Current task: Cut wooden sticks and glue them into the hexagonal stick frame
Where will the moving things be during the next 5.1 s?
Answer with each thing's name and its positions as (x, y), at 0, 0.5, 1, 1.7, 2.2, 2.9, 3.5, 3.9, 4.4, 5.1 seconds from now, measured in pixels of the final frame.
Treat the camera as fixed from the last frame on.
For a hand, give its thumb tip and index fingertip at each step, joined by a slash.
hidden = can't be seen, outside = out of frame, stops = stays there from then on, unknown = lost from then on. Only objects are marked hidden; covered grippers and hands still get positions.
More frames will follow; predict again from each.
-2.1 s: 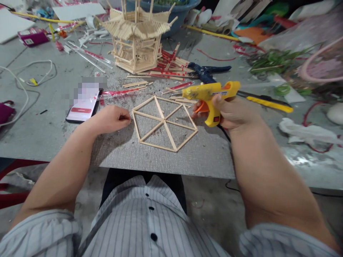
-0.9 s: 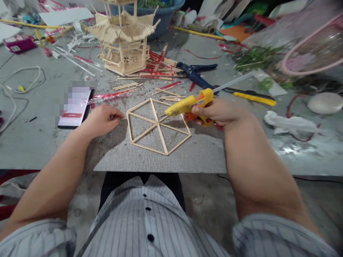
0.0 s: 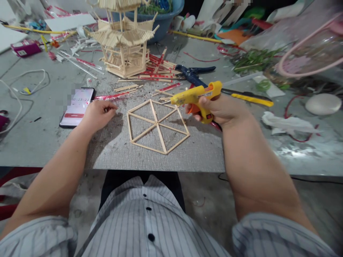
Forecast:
yellow hot glue gun: (198, 97) (199, 94) (191, 95) (192, 96) (190, 96) (194, 93) (195, 93) (195, 93) (196, 93) (194, 95)
short wooden stick: hidden hidden hidden hidden hidden hidden hidden hidden (139, 87) (159, 175)
left hand: (114, 111)/(118, 111) (112, 108)/(115, 108) (144, 114)/(153, 117) (154, 119)/(155, 121) (151, 120)/(154, 122) (114, 92)/(116, 94) (117, 94)/(118, 96) (118, 97)/(120, 97) (135, 105)/(130, 113) (148, 164)/(151, 161)
right hand: (192, 100)/(190, 104) (196, 92)/(186, 101) (186, 89)/(183, 101) (187, 89)/(181, 103) (184, 90)/(180, 102) (192, 88)/(185, 99) (200, 90)/(186, 99) (200, 91)/(187, 100) (201, 92)/(188, 101) (198, 94)/(185, 102)

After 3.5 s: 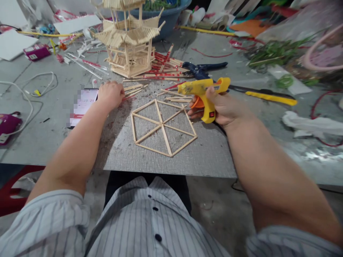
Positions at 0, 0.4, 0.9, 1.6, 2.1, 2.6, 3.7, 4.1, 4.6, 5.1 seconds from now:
yellow hot glue gun: (204, 92) (204, 92) (205, 92) (203, 94) (201, 95) (200, 95) (200, 96) (199, 96) (196, 99) (195, 99)
short wooden stick: hidden hidden (144, 88) (164, 179) (163, 172) (160, 163) (160, 155) stops
left hand: (121, 95)/(123, 96) (122, 98)/(124, 97) (140, 106)/(134, 114) (153, 167)/(155, 164) (154, 166)/(157, 161) (155, 160)/(156, 158) (155, 154)/(155, 149) (154, 152)/(156, 147) (156, 155)/(157, 149) (154, 156)/(156, 151)
right hand: (209, 89)/(194, 99) (209, 90)/(195, 100) (211, 91)/(196, 101) (207, 93)/(193, 102) (204, 94)/(192, 105) (203, 96)/(192, 104) (204, 96)/(191, 107) (203, 97)/(190, 106) (198, 100)/(189, 106) (195, 100)/(189, 107)

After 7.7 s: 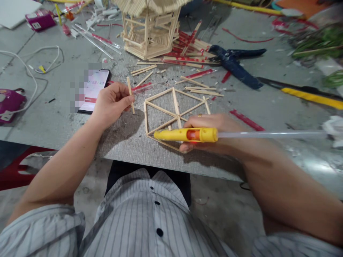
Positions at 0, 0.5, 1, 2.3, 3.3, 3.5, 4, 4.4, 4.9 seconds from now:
yellow hot glue gun: (188, 135) (204, 124) (238, 130) (247, 132) (262, 110) (270, 84) (218, 71) (212, 63) (296, 79)
hexagonal stick frame: (178, 117) (178, 117) (178, 117) (178, 117) (178, 117) (178, 117) (178, 113) (173, 105) (176, 101)
short wooden stick: (131, 95) (130, 95) (130, 93) (131, 93) (129, 94) (131, 98) (136, 100) (177, 147) (175, 125)
left hand: (138, 99)/(130, 98) (137, 98)/(130, 98) (138, 97)/(130, 95) (140, 98)/(131, 95) (136, 98)/(130, 96) (135, 100)/(133, 99) (136, 100)/(135, 103) (169, 141)/(174, 140) (163, 128)/(169, 128)
right hand: (176, 146)/(187, 138) (192, 140)/(204, 132) (221, 146)/(237, 140) (245, 153)/(223, 146) (244, 131)/(238, 121) (276, 91)/(236, 105) (222, 54)/(201, 85) (214, 47)/(198, 74) (291, 65)/(278, 86)

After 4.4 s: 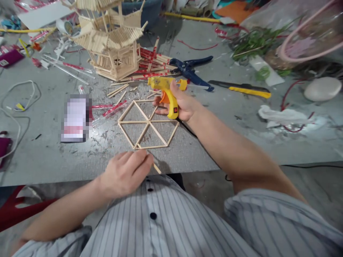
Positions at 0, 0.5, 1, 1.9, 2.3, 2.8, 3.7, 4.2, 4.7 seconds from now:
yellow hot glue gun: (168, 89) (227, 92) (227, 102) stops
short wooden stick: (153, 164) (150, 146) (154, 136) (159, 145) (160, 146) (160, 146) (160, 145) (157, 146) (144, 148)
left hand: (146, 161)/(151, 159) (141, 151)/(146, 149) (150, 136)/(147, 142) (156, 142)/(154, 147) (159, 144)/(156, 148) (158, 144)/(152, 147) (155, 141)/(151, 143) (155, 143)/(152, 142) (142, 133)/(143, 137)
right hand: (167, 76)/(162, 96) (223, 80)/(220, 95) (221, 99)/(233, 101) (175, 135)/(172, 136) (174, 137)/(171, 137) (174, 136)/(171, 136) (173, 136)/(172, 135) (174, 137)/(171, 136) (147, 149)/(149, 149)

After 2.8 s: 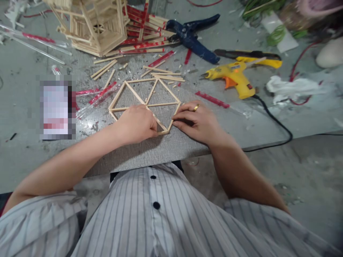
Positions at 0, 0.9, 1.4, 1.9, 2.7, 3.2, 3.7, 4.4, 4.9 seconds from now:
short wooden stick: (159, 133) (159, 133) (156, 134) (142, 138) (141, 138) (141, 138) (141, 137) (149, 135) (157, 133)
left hand: (156, 132)/(150, 136) (153, 129)/(149, 131) (154, 131)/(149, 130) (137, 122)/(139, 126) (137, 126)/(133, 127) (138, 126)/(132, 127) (137, 125)/(130, 128) (138, 124)/(128, 129) (150, 132)/(142, 134)
right hand: (173, 122)/(170, 121) (173, 122)/(171, 120) (174, 122)/(170, 121) (145, 138)/(147, 138) (143, 135)/(147, 140) (143, 135)/(147, 140) (144, 133)/(145, 137) (172, 122)/(169, 123) (172, 127)/(168, 127)

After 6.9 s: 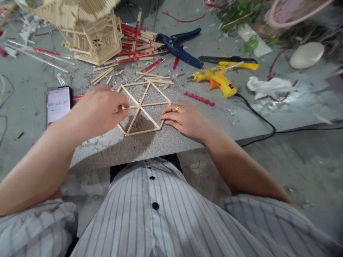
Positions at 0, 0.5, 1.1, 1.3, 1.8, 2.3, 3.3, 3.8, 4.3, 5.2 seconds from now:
hexagonal stick frame: (140, 106) (140, 113) (137, 118) (139, 120) (140, 121) (142, 124) (142, 123) (140, 128) stops
short wooden stick: (143, 132) (136, 139) (127, 143) (129, 145) (130, 146) (129, 148) (129, 147) (124, 151) stops
left hand: (126, 111)/(125, 113) (89, 122)/(93, 125) (108, 109)/(110, 109) (103, 108)/(106, 108) (100, 106)/(104, 104) (119, 101)/(118, 99) (128, 99)/(128, 101) (135, 101)/(132, 103) stops
right hand: (164, 122)/(159, 121) (157, 133)/(158, 133) (150, 143)/(153, 144) (151, 142)/(154, 141) (148, 101)/(148, 100) (153, 100)/(154, 104) (152, 100)/(153, 102) (153, 105)/(156, 108) (153, 106)/(156, 110) (151, 107)/(158, 109)

